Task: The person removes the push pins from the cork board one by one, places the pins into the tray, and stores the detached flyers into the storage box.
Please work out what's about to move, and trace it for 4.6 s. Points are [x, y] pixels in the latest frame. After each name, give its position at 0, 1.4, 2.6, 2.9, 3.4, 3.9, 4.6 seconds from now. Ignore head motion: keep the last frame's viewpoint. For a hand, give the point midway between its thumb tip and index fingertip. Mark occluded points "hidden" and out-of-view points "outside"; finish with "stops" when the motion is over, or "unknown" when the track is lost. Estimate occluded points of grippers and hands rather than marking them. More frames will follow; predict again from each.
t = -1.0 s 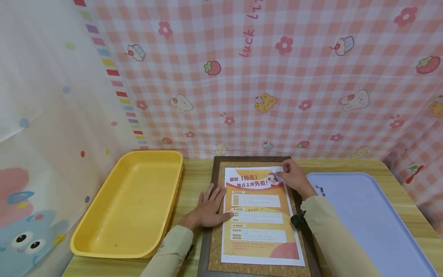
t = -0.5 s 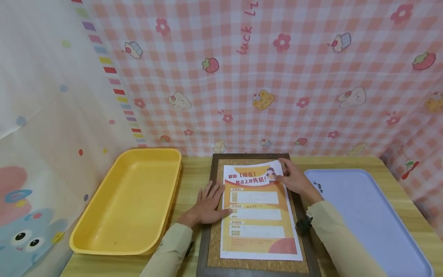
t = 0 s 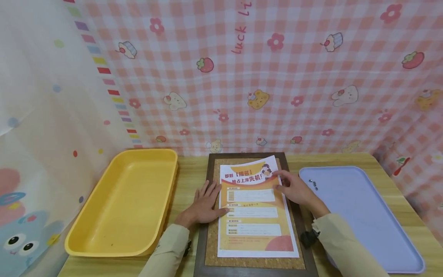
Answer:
orange and white printed flyer: [253, 205] [249, 200] [243, 196] [240, 194] [231, 191] [223, 188] [201, 184]
right hand: [269, 178] [270, 184] [267, 178] [264, 177] [258, 174] [250, 171] [231, 169]

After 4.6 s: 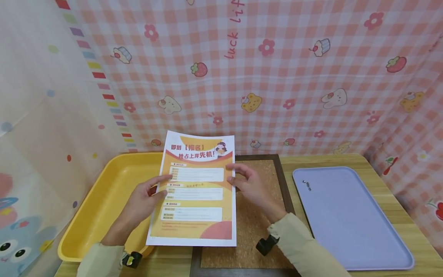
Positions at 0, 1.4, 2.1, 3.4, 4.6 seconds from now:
orange and white printed flyer: [196, 186] [148, 186] [131, 193] [121, 202] hidden
left hand: [172, 181] [125, 176] [111, 182] [103, 189] unknown
right hand: [225, 170] [180, 172] [164, 179] [154, 189] unknown

